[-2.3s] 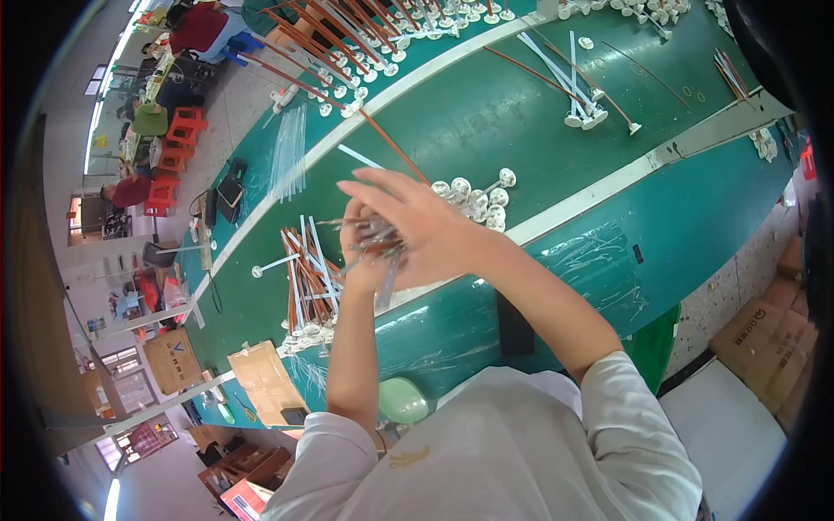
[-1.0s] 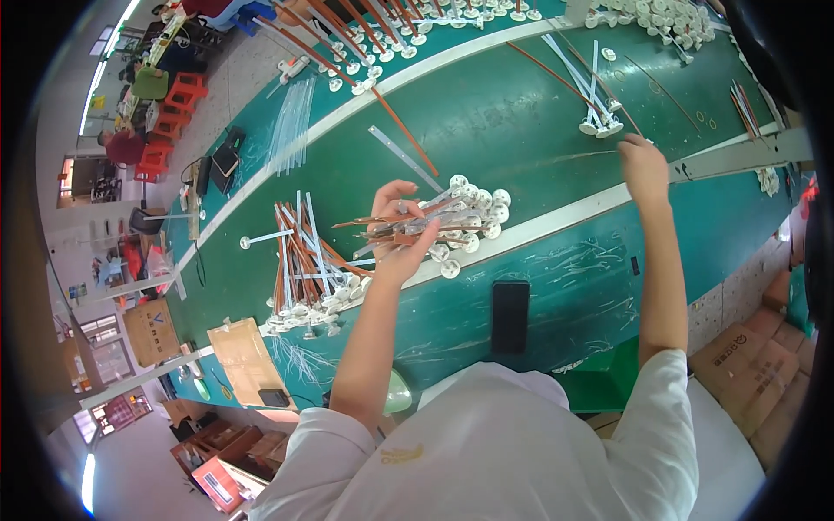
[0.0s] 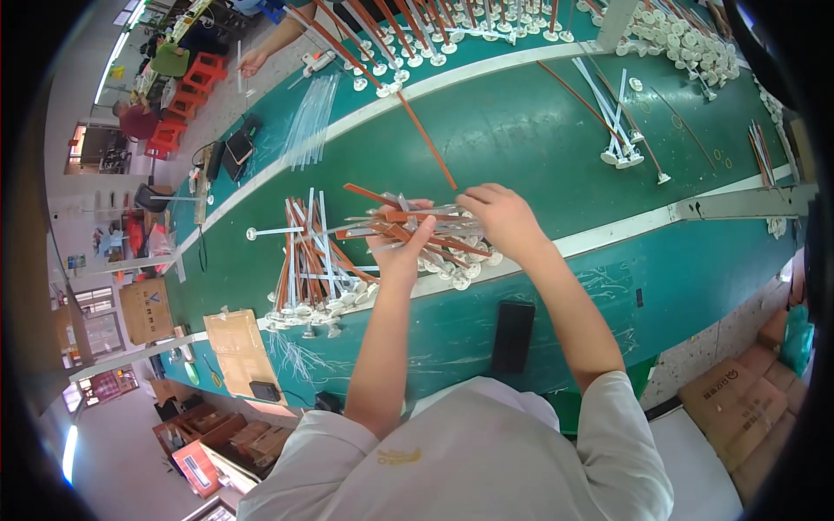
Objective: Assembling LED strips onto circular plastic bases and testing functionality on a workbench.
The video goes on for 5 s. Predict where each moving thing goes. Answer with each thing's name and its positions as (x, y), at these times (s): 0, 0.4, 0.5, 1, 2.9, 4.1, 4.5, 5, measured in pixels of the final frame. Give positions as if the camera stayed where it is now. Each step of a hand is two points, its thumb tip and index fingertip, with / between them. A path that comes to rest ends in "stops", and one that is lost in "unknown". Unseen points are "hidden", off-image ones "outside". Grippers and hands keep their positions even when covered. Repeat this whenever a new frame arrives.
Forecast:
large bundle of LED strips with white bases: (430, 234) (440, 242) (433, 245) (434, 243) (432, 231) (443, 222) (390, 225) (397, 246)
left hand: (437, 221)/(414, 199) (445, 235)/(426, 223) (445, 238)/(427, 225) (447, 235)/(428, 222) (436, 213)/(418, 192) (461, 210)/(446, 189) (413, 185)/(400, 166) (399, 156)/(396, 154)
right hand: (478, 218)/(460, 200) (460, 162)/(460, 157) (452, 162)/(458, 157) (451, 159)/(454, 152) (427, 184)/(424, 179) (486, 197)/(479, 184) (455, 261)/(463, 192) (378, 230)/(387, 203)

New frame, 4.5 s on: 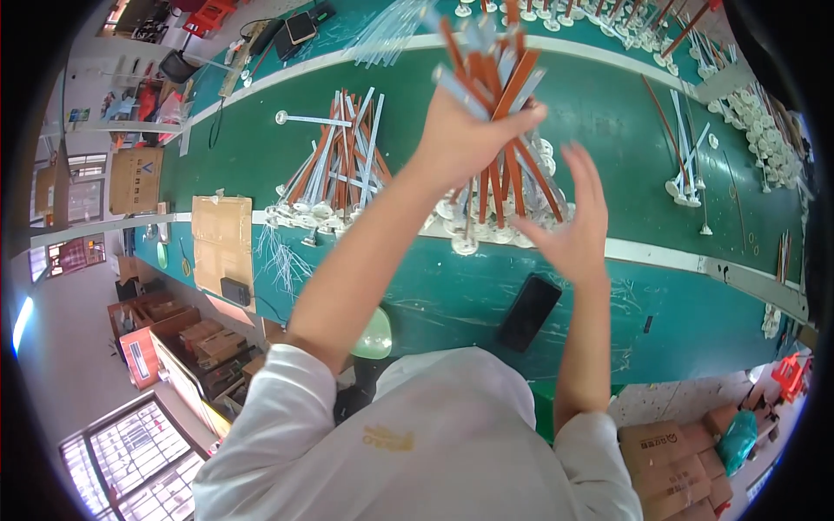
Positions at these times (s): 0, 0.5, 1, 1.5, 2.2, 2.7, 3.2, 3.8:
large bundle of LED strips with white bases: (495, 143) (469, 172) (431, 165) (418, 172) (423, 174) (425, 169) (437, 165) (414, 170)
small bunch of LED strips with white bases: (683, 146) (683, 146) (683, 146) (683, 146) (681, 162) (687, 208) (568, 136) (494, 157)
left hand: (545, 114)/(533, 91) (514, 83)/(507, 81) (431, 115)/(405, 96) (440, 156)/(448, 129) (438, 167)/(442, 139) (446, 162)/(447, 134) (459, 159)/(458, 131) (381, 132)/(384, 119)
right hand: (529, 211)/(573, 148) (464, 145)/(474, 124) (428, 147)/(449, 137) (440, 160)/(452, 135) (678, 162)/(690, 168) (669, 187)/(672, 187) (560, 136)/(570, 131) (494, 160)/(514, 155)

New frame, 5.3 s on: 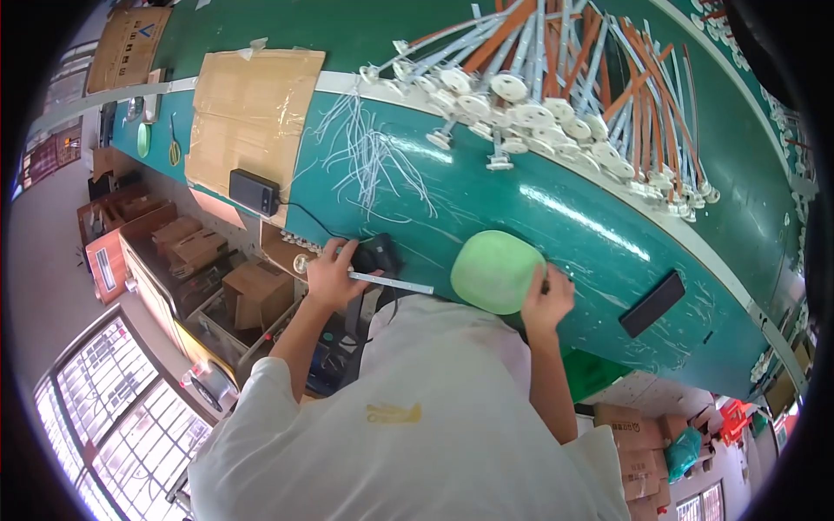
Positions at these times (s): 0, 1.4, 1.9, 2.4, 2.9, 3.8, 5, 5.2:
green plastic bowl: (498, 272) (478, 249) (478, 249) (478, 249) (489, 235) (477, 240) stops
LED strip with round white base: (369, 277) (438, 254) (443, 227) (448, 267) (354, 206) (430, 228) (422, 223) (398, 232)
black power unit with fan: (377, 255) (379, 251) (379, 251) (379, 251) (355, 238) (334, 206) stops
left hand: (379, 273)/(357, 240) (460, 260)/(499, 234) (463, 267)/(494, 242) (468, 254)/(493, 239) (403, 233)/(405, 220) (460, 237)/(477, 213) (447, 244)/(464, 216) (446, 247)/(462, 216)
right hand: (537, 272)/(548, 263) (471, 257)/(477, 259) (486, 254)/(485, 258) (487, 252)/(483, 257) (535, 233)/(544, 221) (505, 226)/(511, 217) (482, 249)/(479, 235) (481, 248)/(477, 238)

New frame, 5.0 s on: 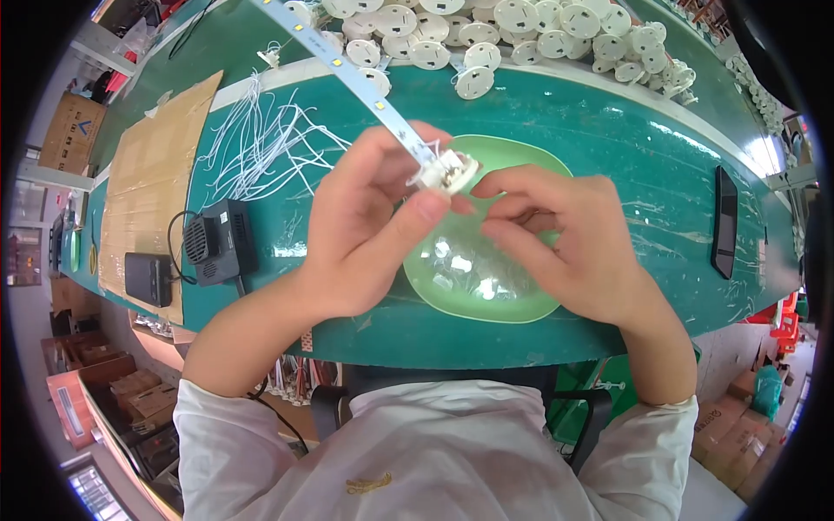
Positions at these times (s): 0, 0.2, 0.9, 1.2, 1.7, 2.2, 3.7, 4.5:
LED strip with round white base: (358, 86) (301, 133) (294, 178) (298, 178) (299, 165) (290, 193) (144, 173) (144, 173)
LED strip with round white base: hidden hidden hidden hidden hidden hidden (323, 22) (428, 67)
left hand: (439, 199)/(449, 136) (439, 205)/(445, 126) (430, 218)/(445, 135) (431, 231)/(445, 139) (419, 233)/(454, 151) (435, 251)/(445, 149) (321, 42)/(311, 9) (448, 243)/(435, 250)
right hand: (506, 228)/(489, 199) (507, 207)/(491, 188) (483, 228)/(482, 215) (482, 232)/(477, 219) (488, 240)/(475, 227) (492, 243)/(488, 232) (498, 197)/(503, 199) (491, 252)/(487, 230)

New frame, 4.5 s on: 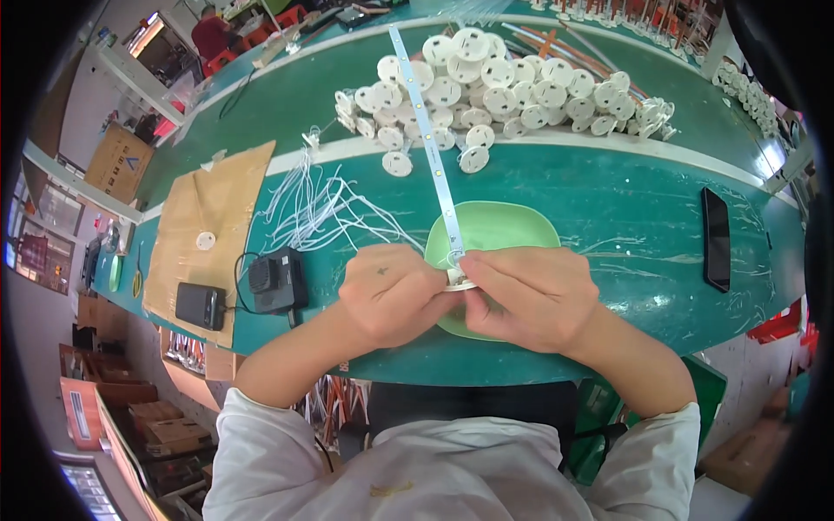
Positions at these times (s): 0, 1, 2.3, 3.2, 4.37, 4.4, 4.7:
LED strip with round white base: (431, 154) (434, 180) (422, 189) (431, 196) (413, 203) (411, 202) (397, 196)
left hand: (454, 280)/(441, 281) (438, 281)/(442, 270) (442, 311)/(439, 302) (460, 281)/(438, 269) (456, 253)/(472, 226) (455, 252)/(470, 225) (455, 256)/(462, 225)
right hand: (482, 282)/(473, 262) (479, 286)/(475, 274) (485, 302)/(479, 302) (482, 273)/(478, 262) (497, 266)/(487, 251) (494, 262)/(484, 247) (496, 256)/(490, 251)

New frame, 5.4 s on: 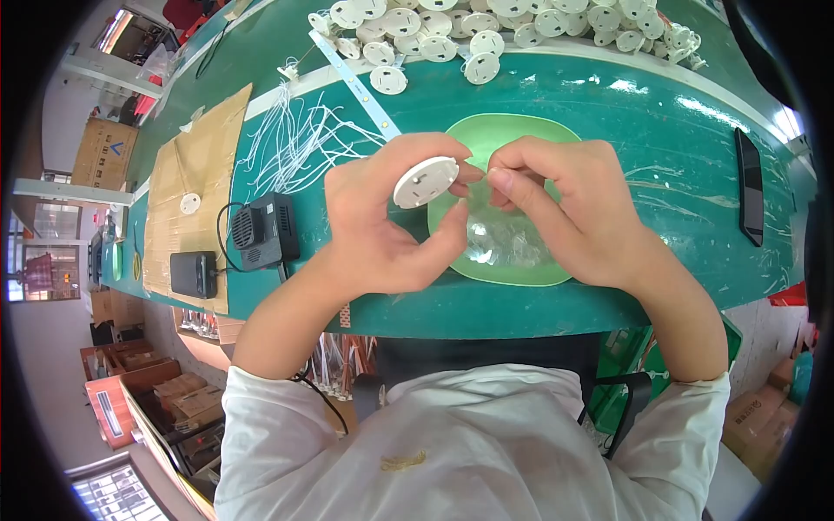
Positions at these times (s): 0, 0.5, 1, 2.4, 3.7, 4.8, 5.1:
LED strip with round white base: (369, 104) (360, 104) (368, 107) (341, 165) (94, 158) (145, 216) (145, 216)
LED strip with round white base: hidden hidden hidden hidden hidden (316, 23) outside
left hand: (479, 198)/(472, 152) (463, 176)/(454, 148) (470, 191)/(460, 151) (456, 198)/(459, 85) (237, 107)/(235, 83) (274, 80)/(263, 67) (330, 104)/(273, 71)
right hand: (506, 179)/(504, 182) (501, 185)/(496, 171) (518, 158)/(512, 146) (515, 187)/(517, 179) (539, 153)/(583, 145) (517, 153)/(557, 175) (504, 180)/(524, 171)

